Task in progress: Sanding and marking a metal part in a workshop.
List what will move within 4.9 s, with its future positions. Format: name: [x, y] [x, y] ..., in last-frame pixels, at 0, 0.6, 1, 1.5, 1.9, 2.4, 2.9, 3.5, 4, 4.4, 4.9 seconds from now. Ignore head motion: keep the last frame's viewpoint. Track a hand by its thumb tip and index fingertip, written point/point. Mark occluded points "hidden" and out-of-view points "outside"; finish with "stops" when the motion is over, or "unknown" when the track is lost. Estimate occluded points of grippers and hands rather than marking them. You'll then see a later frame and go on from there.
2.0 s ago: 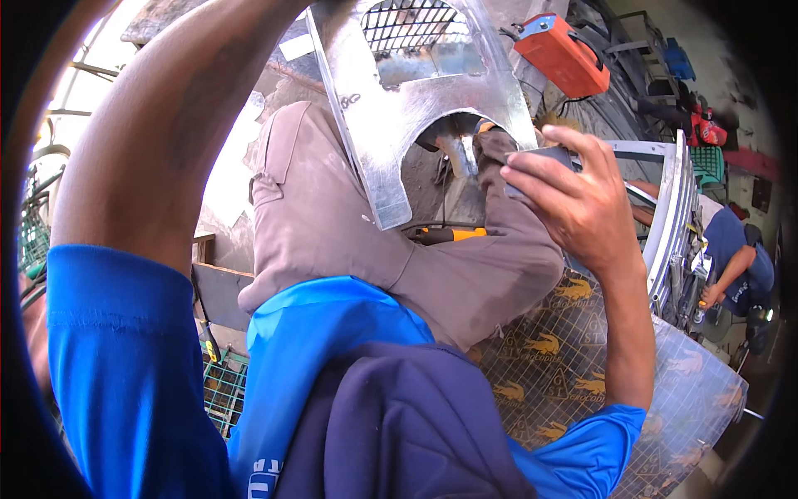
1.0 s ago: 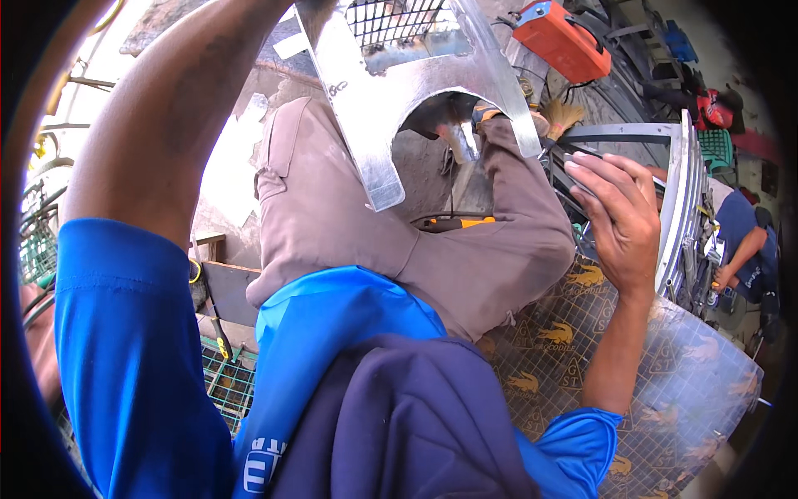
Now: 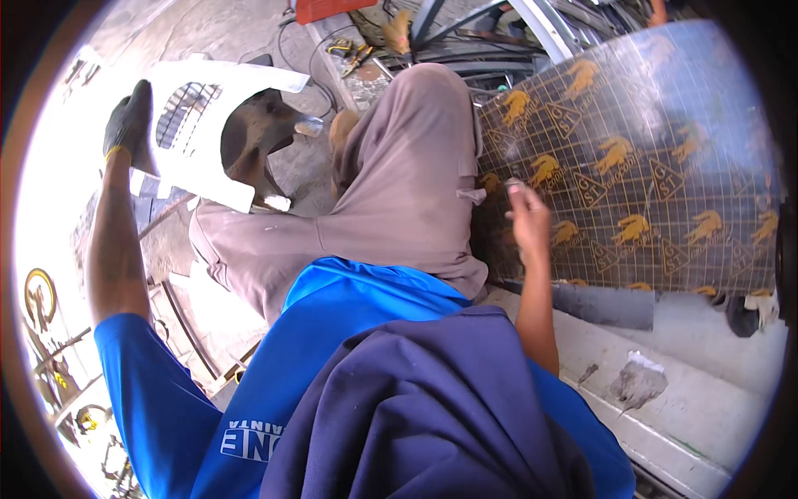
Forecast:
shiny sheet-metal housing with mesh window: [218, 131] [193, 156] [217, 196] [218, 194] [224, 174] [230, 133] [227, 128] [234, 100] [221, 132] [234, 123] [223, 126]
dark gray sandpaper piece: [514, 185] hidden hidden hidden hidden hidden hidden hidden [486, 142] [423, 91] [293, 61]
left hand: [145, 83]/[137, 99] [135, 96]/[131, 106] [124, 140]/[124, 121] [121, 130]/[118, 129] [142, 99]/[139, 109] [164, 97]/[132, 103] [161, 107]/[131, 117] [158, 89]/[143, 99] [149, 114]/[133, 118] [152, 110]/[129, 117] [175, 110]/[134, 117]
right hand: [512, 191]/[506, 189] [441, 257]/[435, 260] [414, 257]/[410, 265] [408, 252]/[407, 264] [413, 241]/[412, 251] [438, 198]/[441, 208] [453, 171]/[458, 181] [423, 144]/[434, 151] [499, 127]/[496, 128] [432, 72]/[420, 83] [280, 71]/[284, 57]

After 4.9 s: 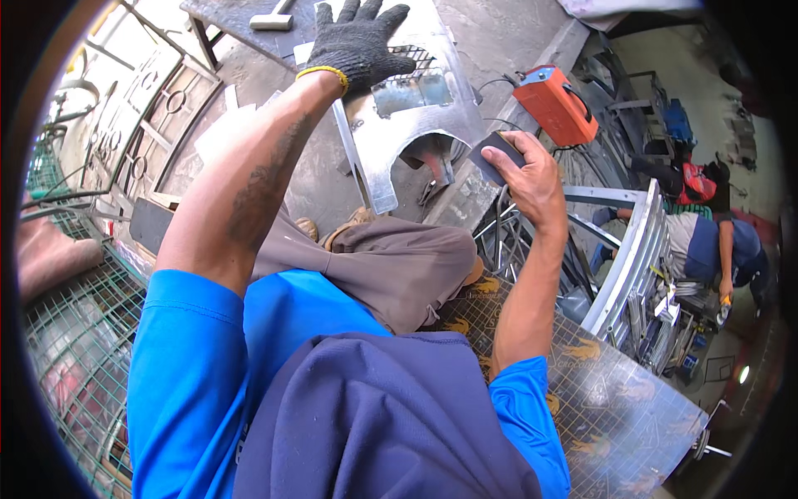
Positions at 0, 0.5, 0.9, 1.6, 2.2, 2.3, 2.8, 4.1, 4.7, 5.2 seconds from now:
shiny sheet-metal housing with mesh window: [411, 110] [397, 108] [396, 98] [399, 97] [398, 94] [399, 94] [395, 93] [399, 95] [393, 95] [392, 84]
dark gray sandpaper piece: [496, 156] [470, 154] [436, 165] [429, 134] [426, 143] [422, 129] [431, 157] [422, 130] [403, 129] [371, 132]
left hand: [412, 55]/[391, 6] [411, 49]/[408, 10] [425, 61]/[435, 16] [397, 46]/[397, 8] [394, 46]/[395, 5] [394, 48]/[397, 7] [409, 51]/[398, 7] [399, 46]/[395, 5] stops
right hand: [485, 152]/[496, 142] [456, 149]/[473, 148] [427, 155]/[452, 162] [411, 132]/[442, 121] [407, 135]/[434, 123] [406, 127]/[434, 116] [415, 145]/[442, 131] [406, 128]/[426, 110] [390, 132]/[409, 113] [357, 137]/[379, 114]

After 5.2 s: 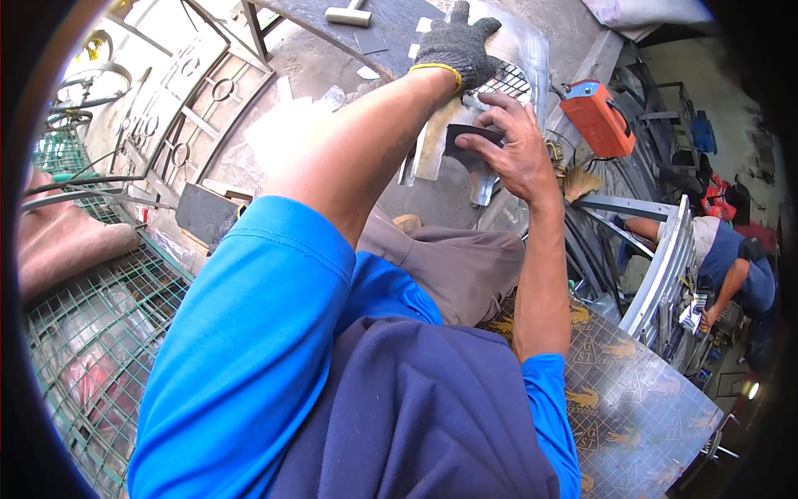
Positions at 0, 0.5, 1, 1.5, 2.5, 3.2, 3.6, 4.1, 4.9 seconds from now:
shiny sheet-metal housing with mesh window: [480, 95] [479, 96] [477, 98] [477, 99] [478, 98] [480, 91] [477, 104] [490, 114] [495, 125]
dark gray sandpaper piece: [471, 140] [464, 139] [471, 134] [475, 136] [468, 138] [449, 147] [512, 135] [493, 232] [514, 152]
right hand: [459, 143]/[478, 124] [452, 142]/[473, 125] [452, 142]/[473, 129] [459, 140]/[483, 131] [455, 137]/[485, 132] [443, 156]/[469, 141] [491, 136]/[511, 146] [496, 220]/[501, 221] [513, 158]/[524, 142]

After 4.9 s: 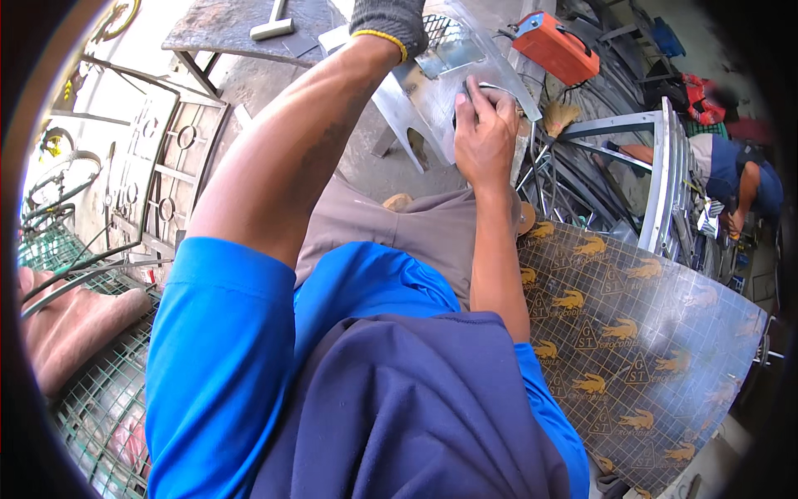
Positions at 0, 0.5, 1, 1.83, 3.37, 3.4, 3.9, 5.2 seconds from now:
dark gray sandpaper piece: [466, 95] [451, 108] [446, 123] [442, 123] [441, 117] [442, 113] [478, 102] [459, 96]
right hand: [466, 101]/[473, 82] [444, 122]/[455, 97] [437, 137]/[452, 108] [438, 135]/[449, 108] [440, 128]/[446, 103] [441, 125]/[448, 100] [465, 111]/[474, 90] [460, 107]/[468, 89]

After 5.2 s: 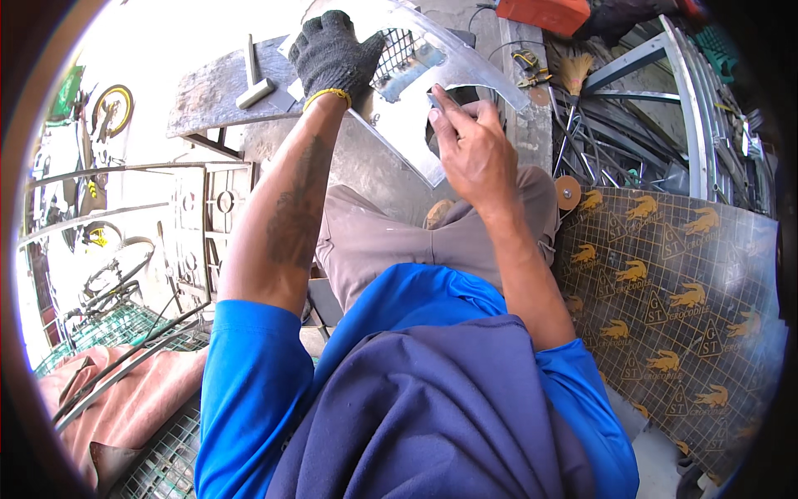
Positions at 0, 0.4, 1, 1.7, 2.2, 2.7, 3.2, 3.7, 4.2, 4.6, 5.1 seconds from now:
dark gray sandpaper piece: [436, 102] [450, 98] [437, 105] [444, 99] [456, 91] [445, 99] [425, 151] [444, 166] [476, 184] [432, 191] [442, 187]
right hand: [441, 114]/[443, 91] [446, 111]/[451, 88] [436, 116]/[439, 90] [433, 123]/[433, 98] [448, 110]/[452, 87] [437, 124]/[434, 100] [434, 160]/[419, 139] [449, 180]/[431, 155] [486, 201]/[472, 177] [448, 204]/[430, 180] [448, 212]/[439, 181]

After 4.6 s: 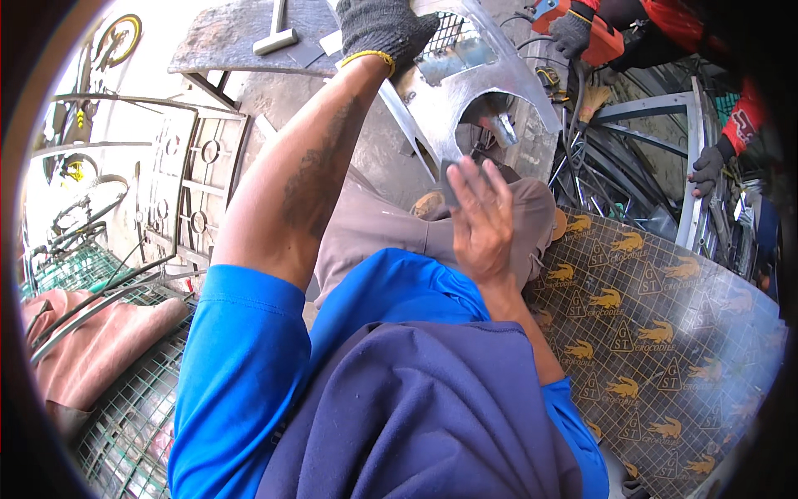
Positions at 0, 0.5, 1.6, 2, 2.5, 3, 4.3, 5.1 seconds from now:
dark gray sandpaper piece: [449, 182] [459, 181] [546, 106] [525, 93] [544, 105] [519, 92] [541, 105] [543, 77]
right hand: [460, 198]/[451, 171] [456, 206]/[461, 174] [527, 102]/[535, 87] [517, 96]/[527, 75] [524, 97]/[534, 79] [512, 93]/[524, 71] [518, 100]/[529, 75] [530, 89]/[536, 77]

